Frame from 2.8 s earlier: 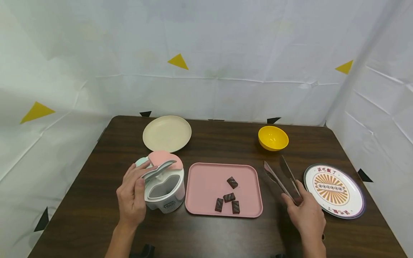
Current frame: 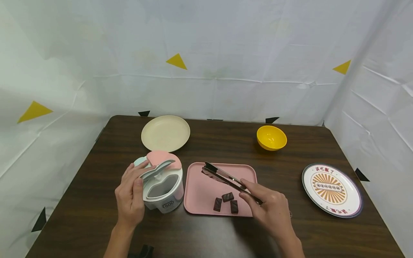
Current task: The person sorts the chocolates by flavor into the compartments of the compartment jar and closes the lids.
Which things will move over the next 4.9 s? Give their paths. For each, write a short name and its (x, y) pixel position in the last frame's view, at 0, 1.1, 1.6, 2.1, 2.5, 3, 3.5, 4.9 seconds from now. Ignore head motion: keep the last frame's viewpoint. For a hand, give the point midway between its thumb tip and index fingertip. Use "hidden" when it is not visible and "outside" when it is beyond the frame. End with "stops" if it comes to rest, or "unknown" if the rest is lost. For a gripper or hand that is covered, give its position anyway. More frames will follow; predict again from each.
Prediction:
metal tongs: (244, 188) (201, 196) (202, 197) (213, 193) (238, 193) (246, 206) (246, 208) (224, 192)
dark chocolate piece: (210, 169) (164, 186) (162, 190) hidden hidden hidden hidden hidden
dark chocolate piece: (217, 204) (217, 204) (217, 204) (217, 204) (217, 204) (217, 204) (218, 202) (188, 181)
right hand: (241, 185) (201, 194) (203, 194) (212, 190) (235, 190) (240, 203) (239, 205) (222, 190)

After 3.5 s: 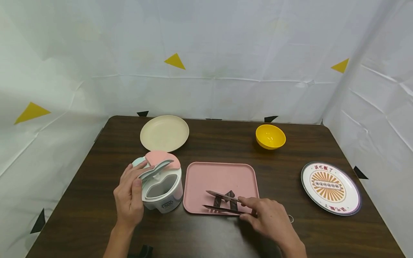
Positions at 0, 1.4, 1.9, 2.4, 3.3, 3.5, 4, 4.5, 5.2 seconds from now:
metal tongs: (245, 207) (223, 192) (202, 195) (199, 196) (204, 196) (211, 194) (253, 195) (257, 202) (256, 202)
dark chocolate piece: (217, 202) (187, 181) (167, 185) (165, 185) hidden hidden hidden hidden hidden
right hand: (238, 205) (221, 190) (201, 193) (198, 192) (203, 193) (209, 191) (246, 191) (250, 197) (251, 198)

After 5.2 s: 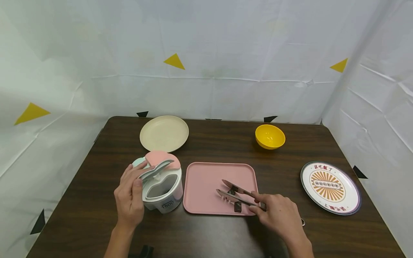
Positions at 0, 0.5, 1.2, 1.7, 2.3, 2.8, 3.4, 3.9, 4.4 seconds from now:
metal tongs: (256, 201) (254, 195) (219, 192) (200, 195) (199, 195) (201, 194) (228, 193) (266, 205) (273, 209)
dark chocolate piece: (232, 193) (226, 181) (185, 180) (166, 185) (166, 185) hidden hidden hidden hidden
right hand: (251, 198) (248, 191) (217, 190) (200, 193) (200, 193) (201, 192) (225, 190) (257, 201) (265, 206)

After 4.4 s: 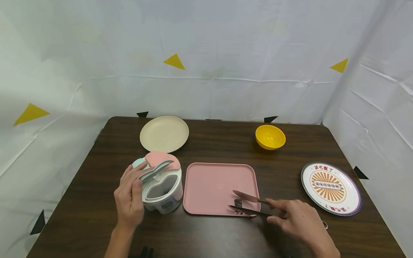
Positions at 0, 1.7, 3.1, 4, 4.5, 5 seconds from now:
metal tongs: (273, 210) (216, 195) (210, 195) (271, 189) (284, 193) (287, 198)
dark chocolate piece: (238, 206) (176, 184) hidden hidden hidden hidden
right hand: (265, 207) (216, 193) (209, 191) (262, 181) (279, 185) (283, 188)

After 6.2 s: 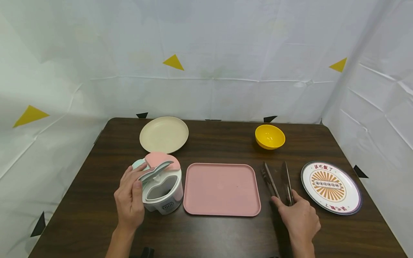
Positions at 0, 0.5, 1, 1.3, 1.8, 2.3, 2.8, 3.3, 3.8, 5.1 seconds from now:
grey hinged jar lid: hidden (156, 171) (156, 171) (156, 170) (156, 172) (156, 173) (157, 181) (159, 188) stops
right hand: (281, 191) (280, 190) (277, 178) (242, 174) (192, 171) (174, 168) (174, 172) (174, 179) (175, 181) (175, 183)

